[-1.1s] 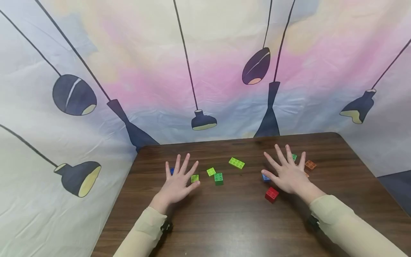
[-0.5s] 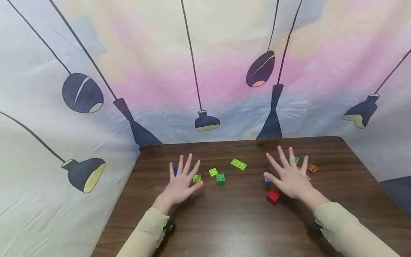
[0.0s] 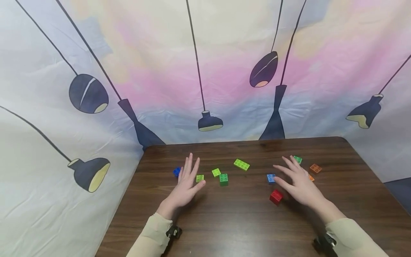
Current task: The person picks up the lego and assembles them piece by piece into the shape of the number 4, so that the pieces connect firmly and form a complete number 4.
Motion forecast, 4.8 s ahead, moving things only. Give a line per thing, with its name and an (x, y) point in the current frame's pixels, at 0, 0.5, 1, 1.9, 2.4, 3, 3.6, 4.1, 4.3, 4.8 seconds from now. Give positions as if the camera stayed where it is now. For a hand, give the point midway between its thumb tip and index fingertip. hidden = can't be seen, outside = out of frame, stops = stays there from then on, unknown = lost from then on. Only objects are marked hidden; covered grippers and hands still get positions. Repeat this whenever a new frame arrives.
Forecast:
red square brick: (276, 197) (276, 197) (276, 196) (267, 196) (251, 194) (243, 191) (240, 192) stops
left hand: (197, 170) (207, 173) (218, 179) (219, 180) stops
right hand: (271, 174) (273, 197) (272, 201) (262, 200) (246, 197) (238, 195) (236, 195) stops

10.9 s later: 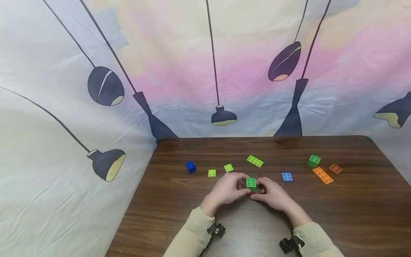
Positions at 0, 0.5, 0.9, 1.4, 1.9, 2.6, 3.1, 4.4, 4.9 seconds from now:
green square brick: (251, 185) (251, 185) (251, 184) (251, 185) (254, 185) (260, 186) stops
left hand: (245, 186) (245, 187) (245, 187) (244, 188) (248, 189) (245, 168) (253, 165) (250, 167) (249, 168)
right hand: (247, 193) (247, 193) (248, 193) (247, 190) (250, 190) (257, 191) stops

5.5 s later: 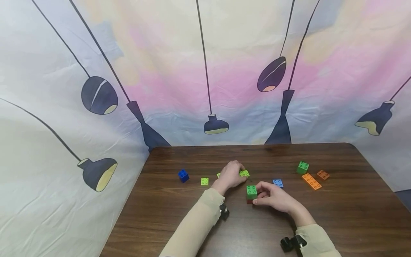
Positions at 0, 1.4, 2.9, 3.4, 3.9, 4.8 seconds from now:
long lime green plate: (243, 173) (247, 188) stops
left hand: (240, 175) (248, 191) stops

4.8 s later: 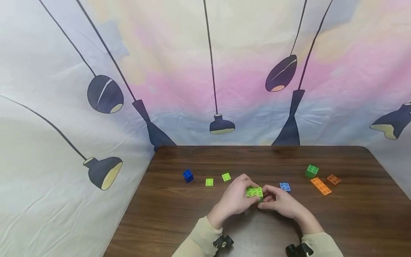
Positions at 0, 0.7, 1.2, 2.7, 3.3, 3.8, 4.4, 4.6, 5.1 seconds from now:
left hand: (254, 195) (254, 195) (254, 194) (254, 195) (241, 194) stops
right hand: (254, 202) (253, 199) (254, 200) (254, 201) (254, 201) (253, 199) (284, 176) (302, 175) (322, 184)

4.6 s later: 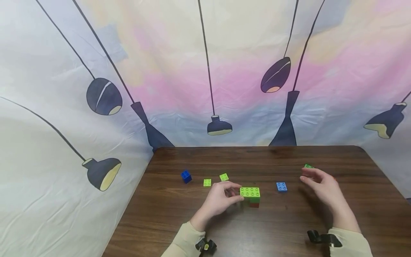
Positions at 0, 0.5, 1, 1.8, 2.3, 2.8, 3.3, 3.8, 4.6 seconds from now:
long orange plate: (316, 185) (316, 185) (317, 185) (317, 184) (302, 177) (286, 173) (256, 183) (250, 189) (245, 192)
right hand: (298, 174) (318, 183) (319, 188) (319, 190) (305, 182) (286, 177) (257, 187) (251, 193) (245, 194)

